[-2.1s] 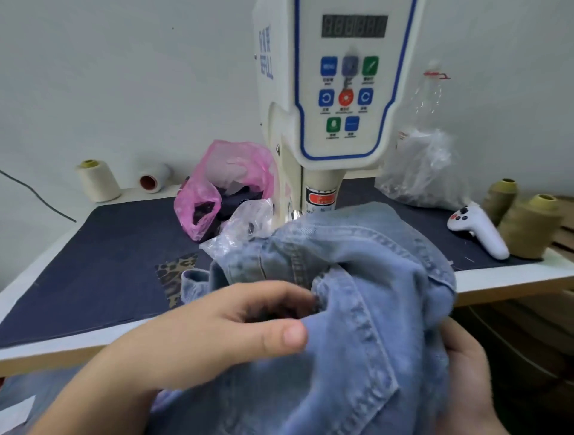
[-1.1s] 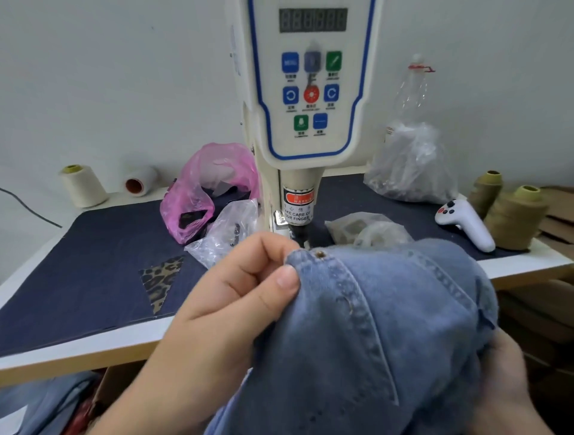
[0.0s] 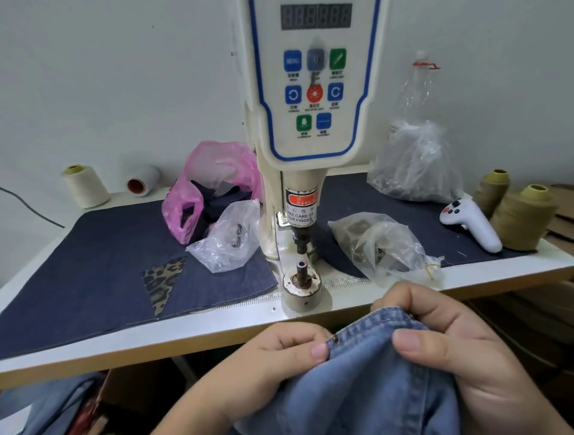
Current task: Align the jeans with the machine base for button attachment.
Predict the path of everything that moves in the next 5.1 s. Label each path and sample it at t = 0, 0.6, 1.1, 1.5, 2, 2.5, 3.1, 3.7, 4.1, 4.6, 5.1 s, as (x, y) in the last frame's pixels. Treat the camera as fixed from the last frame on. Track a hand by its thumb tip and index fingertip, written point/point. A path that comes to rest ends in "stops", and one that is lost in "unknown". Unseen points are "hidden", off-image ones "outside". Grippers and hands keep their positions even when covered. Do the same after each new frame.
blue denim jeans: (359, 381) (304, 330) (306, 336) (311, 349) (355, 356) (367, 344) (289, 350) (285, 350) (332, 365) (330, 348) (312, 335)
left hand: (344, 358)/(324, 373) (278, 267)/(257, 282) (269, 267)/(243, 284) (275, 304)/(286, 305) (319, 338)/(323, 308) (290, 316)/(298, 302) (252, 292)/(262, 267) (204, 283)/(224, 271) (321, 349)/(317, 303) (324, 309)/(313, 315) (294, 280)/(282, 285)
right hand: (376, 323)/(372, 315) (324, 267)/(326, 272) (342, 292)/(322, 276) (338, 302)/(332, 302) (397, 287)/(384, 269) (425, 254)/(420, 236) (334, 316)/(316, 302) (352, 318)/(344, 320) (343, 307)/(335, 313) (355, 275)/(345, 274) (324, 285)/(334, 278)

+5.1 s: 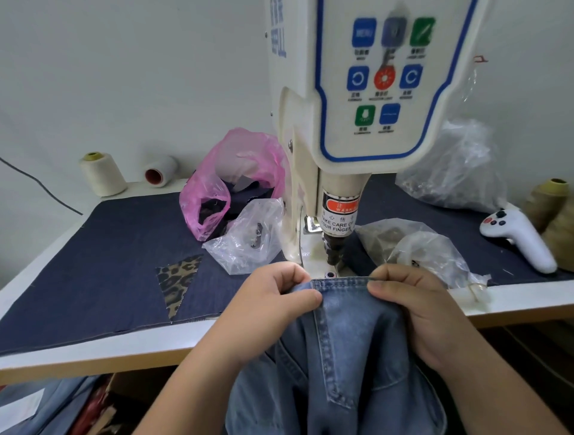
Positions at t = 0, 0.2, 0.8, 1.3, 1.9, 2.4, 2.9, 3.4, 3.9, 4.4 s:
blue denim jeans: (345, 363) (342, 348) (379, 376) (380, 417) (372, 422) (394, 408) (360, 391) (369, 402) (378, 393) (337, 387)
left hand: (327, 298)/(311, 300) (319, 283)/(313, 289) (369, 383)/(368, 379) (359, 407)/(362, 405) (334, 338)/(355, 374) (394, 405)/(379, 365) (303, 309)/(295, 318) (386, 341)/(391, 291) (380, 418)/(398, 332) (327, 340)/(351, 315)
right hand: (360, 304)/(371, 297) (357, 288)/(367, 290) (388, 321)/(388, 338) (421, 371)/(382, 361) outside/(376, 402) (419, 329)/(439, 327) (396, 369)/(357, 329) (432, 363)/(370, 340) (413, 350)/(378, 322) (378, 384)/(333, 332)

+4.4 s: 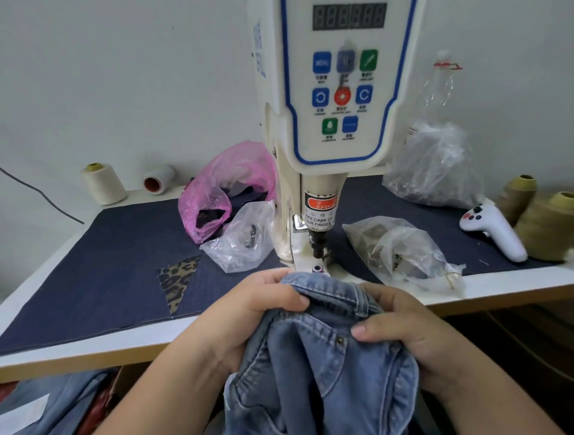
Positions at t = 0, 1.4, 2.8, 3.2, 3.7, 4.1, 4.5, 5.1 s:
blue denim jeans: (318, 359) (310, 324) (313, 334) (316, 336) (332, 348) (335, 339) (318, 334) (306, 324)
left hand: (308, 318)/(330, 298) (293, 266)/(299, 272) (315, 272)/(316, 279) (325, 282)/(316, 292) (326, 300)/(309, 297) (321, 311)/(317, 323) (300, 289)/(284, 301) (289, 268)/(272, 278)
right hand: (353, 354)/(318, 316) (338, 276)/(336, 247) (334, 313)/(336, 323) (336, 317)/(346, 329) (359, 340)/(361, 335) (340, 284)/(337, 283) (339, 281)/(348, 257) (334, 295)/(339, 283)

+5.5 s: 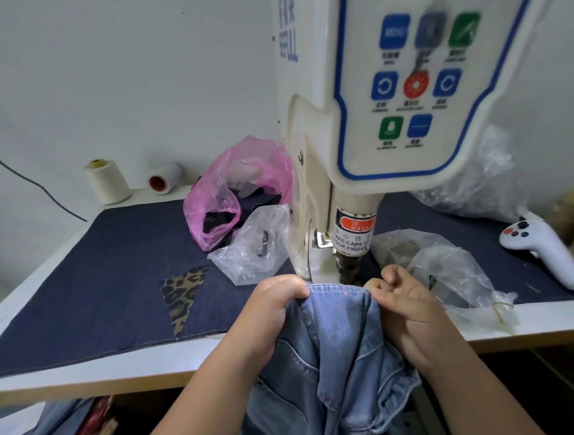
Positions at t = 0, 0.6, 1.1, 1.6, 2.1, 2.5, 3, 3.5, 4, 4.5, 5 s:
blue denim jeans: (327, 363) (326, 372) (325, 376) (322, 381) (321, 384) (321, 385) (322, 387) (321, 387) stops

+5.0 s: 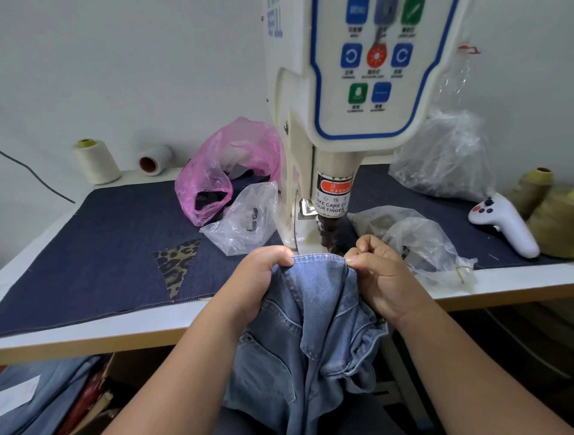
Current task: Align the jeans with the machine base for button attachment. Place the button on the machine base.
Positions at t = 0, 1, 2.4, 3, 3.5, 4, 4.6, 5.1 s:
blue denim jeans: (305, 341) (304, 341) (317, 335) (324, 349) (224, 299) (166, 241) (154, 256) (154, 256)
left hand: (293, 265)/(290, 270) (293, 266)/(287, 270) (301, 276)/(283, 280) (318, 378)/(321, 300) (208, 292)/(208, 262) (120, 107)/(112, 97) (255, 210)/(255, 211) (250, 227)/(259, 224)
right hand: (348, 262)/(365, 251) (350, 263)/(364, 251) (355, 280)/(371, 265) (321, 336)/(291, 309) (214, 242)/(198, 171) (385, 295)/(382, 284) (413, 259)/(402, 272) (409, 247)/(406, 261)

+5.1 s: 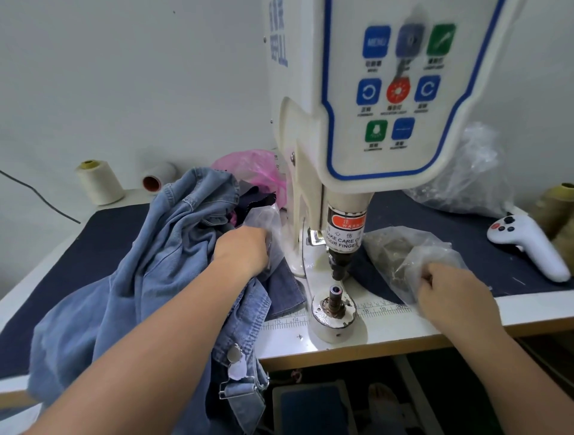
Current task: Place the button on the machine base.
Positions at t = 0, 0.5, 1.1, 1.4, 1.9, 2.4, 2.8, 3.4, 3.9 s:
left hand: (255, 250)/(264, 247) (257, 244)/(265, 242) (258, 247)/(263, 244) (258, 245)/(263, 247) (252, 249)/(261, 241) (249, 242)/(256, 236) (251, 244)/(256, 240) (259, 228)/(256, 234) (294, 252)/(301, 252)
right hand: (426, 273)/(423, 288) (423, 288)/(415, 289) (377, 292)/(372, 288) (379, 293)/(374, 288) (381, 292)/(375, 289) stops

